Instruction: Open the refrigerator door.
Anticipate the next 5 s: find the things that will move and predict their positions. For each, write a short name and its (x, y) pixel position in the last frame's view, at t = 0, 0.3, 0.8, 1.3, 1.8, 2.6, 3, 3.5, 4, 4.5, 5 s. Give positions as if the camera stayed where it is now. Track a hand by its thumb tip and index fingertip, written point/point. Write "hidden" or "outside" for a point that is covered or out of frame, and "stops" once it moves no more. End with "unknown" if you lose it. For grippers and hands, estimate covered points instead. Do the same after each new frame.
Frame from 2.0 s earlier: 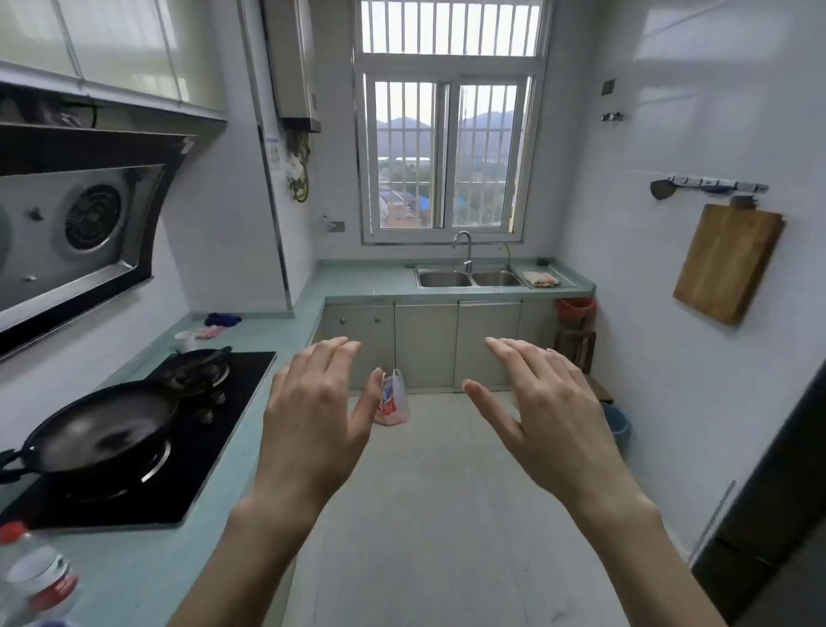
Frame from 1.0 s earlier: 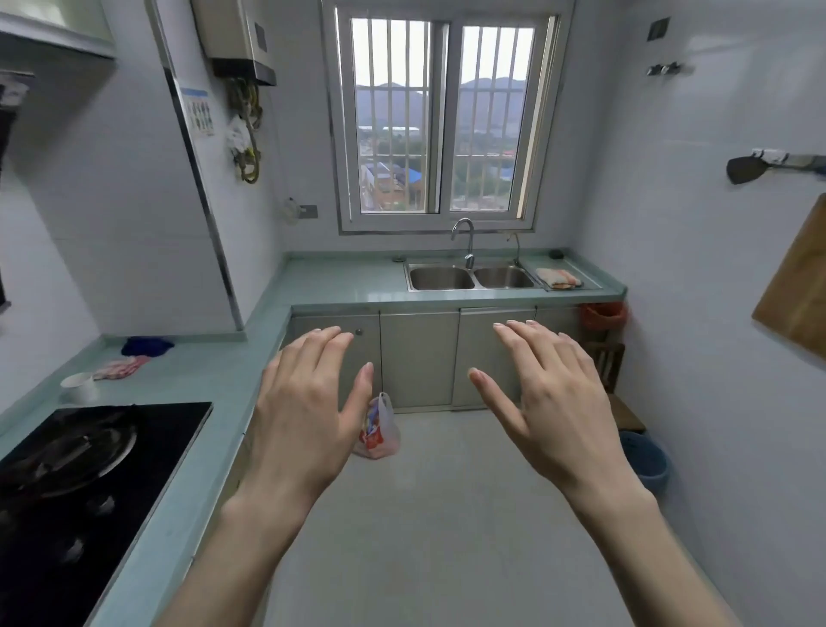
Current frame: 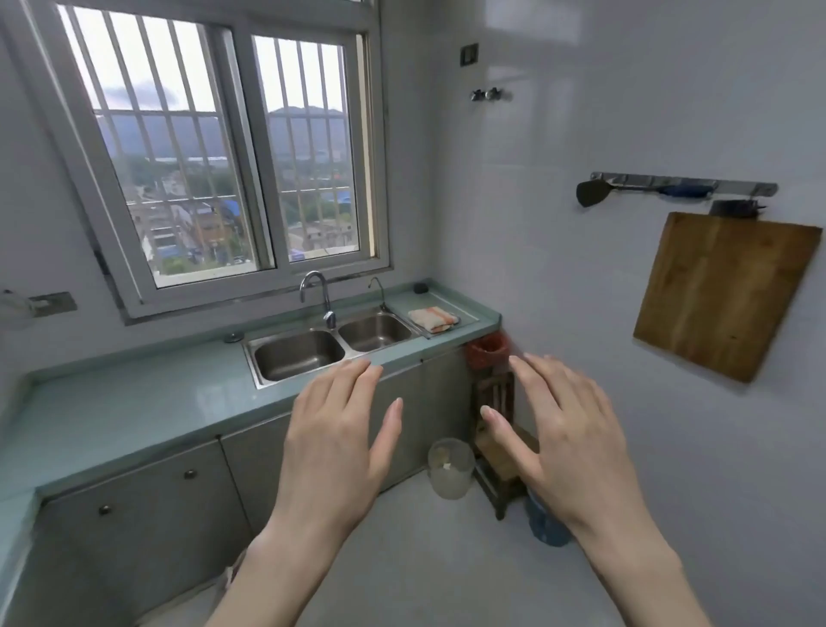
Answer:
left hand: (391, 404)/(375, 370) (465, 333)/(452, 312) (585, 302)/(579, 287) (673, 281)/(674, 272) (810, 307)/(823, 298) outside outside outside outside outside outside
right hand: (493, 410)/(517, 363) (545, 347)/(572, 317) (661, 323)/(699, 305) (740, 295)/(788, 284) outside outside outside outside outside outside outside

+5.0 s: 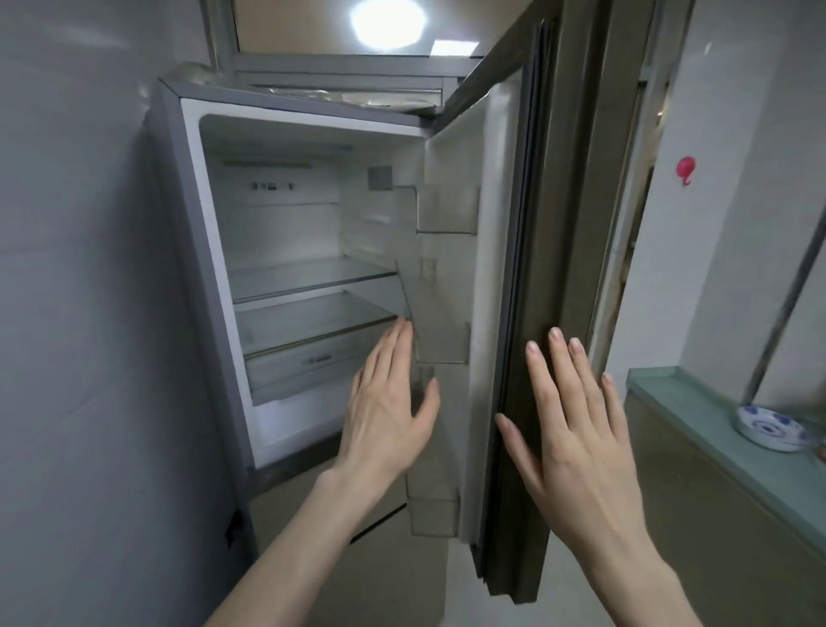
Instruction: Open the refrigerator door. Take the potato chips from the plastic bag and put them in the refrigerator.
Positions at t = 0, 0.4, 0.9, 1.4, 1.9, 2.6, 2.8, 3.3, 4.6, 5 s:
upper refrigerator door: (497, 291) (545, 283) (559, 262) (546, 254) (538, 252) hidden hidden hidden hidden hidden
left hand: (432, 378)/(404, 321) (509, 389)/(509, 320) (539, 328)/(544, 287) (564, 316)/(569, 283) (595, 322)/(594, 285) outside unknown
right hand: (512, 418)/(544, 348) (546, 408)/(566, 345) (609, 352)/(636, 309) (638, 321)/(662, 295) (655, 335)/(688, 305) unknown

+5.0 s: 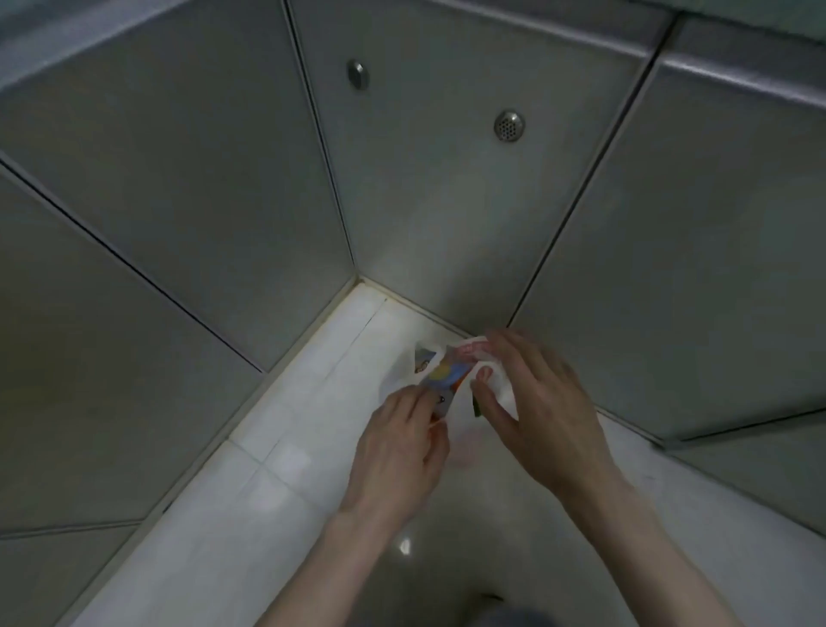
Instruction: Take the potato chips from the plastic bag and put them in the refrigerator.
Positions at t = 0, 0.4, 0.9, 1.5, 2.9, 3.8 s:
blue potato chip bag: (445, 375) (445, 375) (445, 375) (415, 384) hidden hidden
white and red plastic bag: (452, 403) (452, 403) (442, 421) (449, 458) stops
left hand: (441, 428)/(438, 395) (440, 413)/(440, 389) (417, 399)/(402, 374) (424, 407)/(414, 375) unknown
right hand: (479, 381)/(488, 340) (452, 395)/(459, 371) (483, 434)/(489, 413) (447, 412)/(430, 376) unknown

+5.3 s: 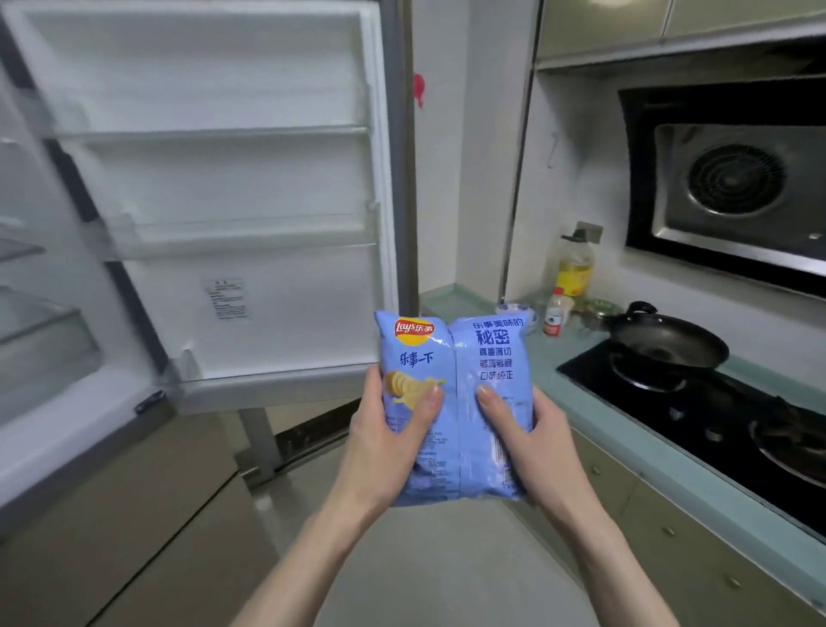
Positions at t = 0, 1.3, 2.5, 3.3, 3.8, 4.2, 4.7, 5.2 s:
blue potato chip bag: (454, 407) (35, 332) outside outside outside outside outside hidden
left hand: (441, 388)/(418, 383) outside outside outside outside outside outside (159, 341)/(160, 310)
right hand: (481, 395)/(476, 388) (37, 309)/(46, 302) outside outside outside outside (46, 326)/(76, 282) (224, 355)/(265, 315)

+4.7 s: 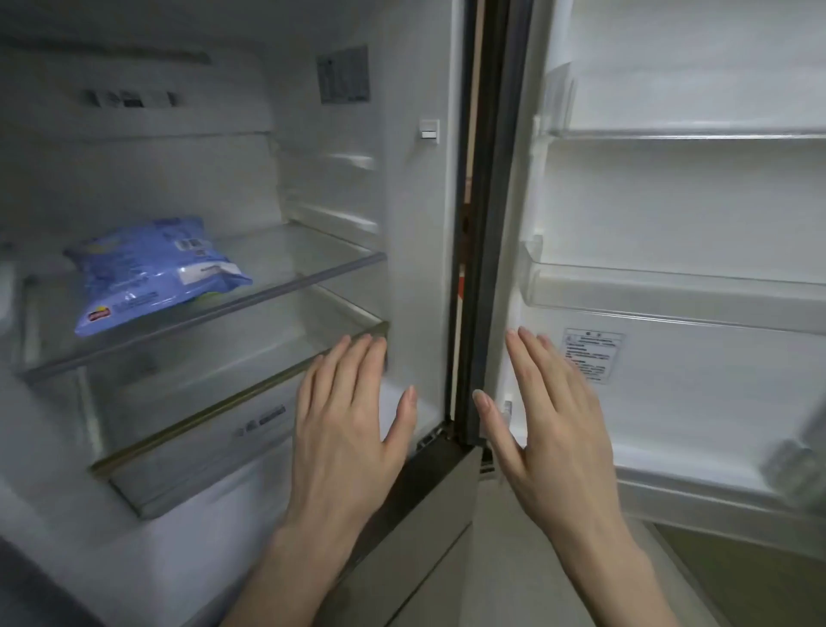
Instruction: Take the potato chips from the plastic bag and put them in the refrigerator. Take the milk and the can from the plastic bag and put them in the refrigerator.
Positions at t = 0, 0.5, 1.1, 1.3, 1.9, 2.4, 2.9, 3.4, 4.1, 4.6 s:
left hand: (402, 388)/(376, 345) (688, 478)/(654, 411) unknown
right hand: (485, 393)/(515, 335) outside unknown

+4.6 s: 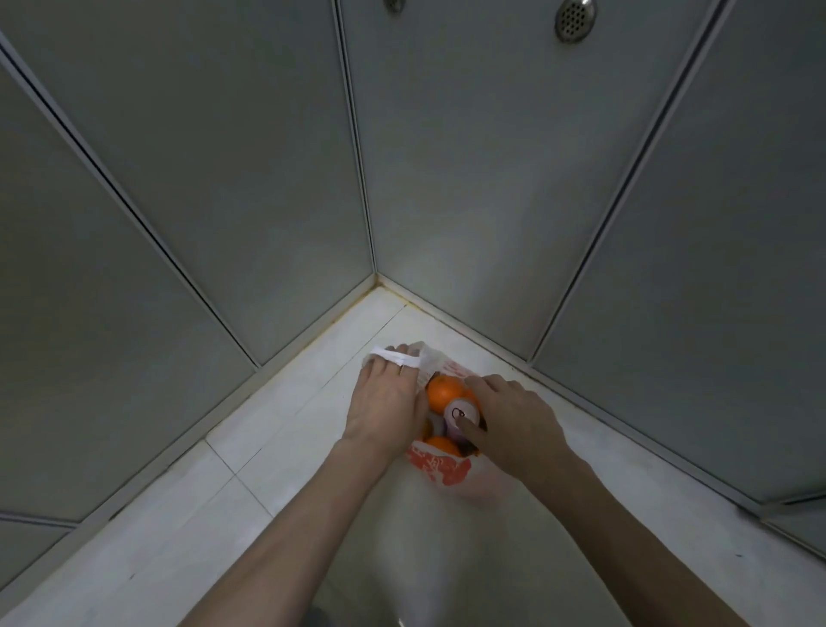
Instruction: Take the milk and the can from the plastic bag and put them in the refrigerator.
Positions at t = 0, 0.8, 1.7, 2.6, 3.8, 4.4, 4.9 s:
white and red plastic bag: (449, 427) (456, 406) (456, 397) stops
lavender drink can: (461, 418) (461, 418) (457, 415) (480, 396) (487, 392) (483, 398) (513, 367)
small white milk carton: hidden (431, 372) hidden (436, 371) (427, 379) (427, 379) (449, 379)
left hand: (426, 383)/(418, 345) (433, 377)/(434, 326) (443, 390)/(442, 365) (454, 406)/(449, 382) (421, 399)/(408, 377) (435, 379)/(423, 362) (473, 384)/(447, 361)
right hand: (447, 412)/(466, 381) (465, 410)/(481, 343) (463, 423)/(458, 395) (465, 407)/(470, 366) (469, 402)/(477, 366) (469, 402)/(478, 372) (500, 384)/(509, 350)

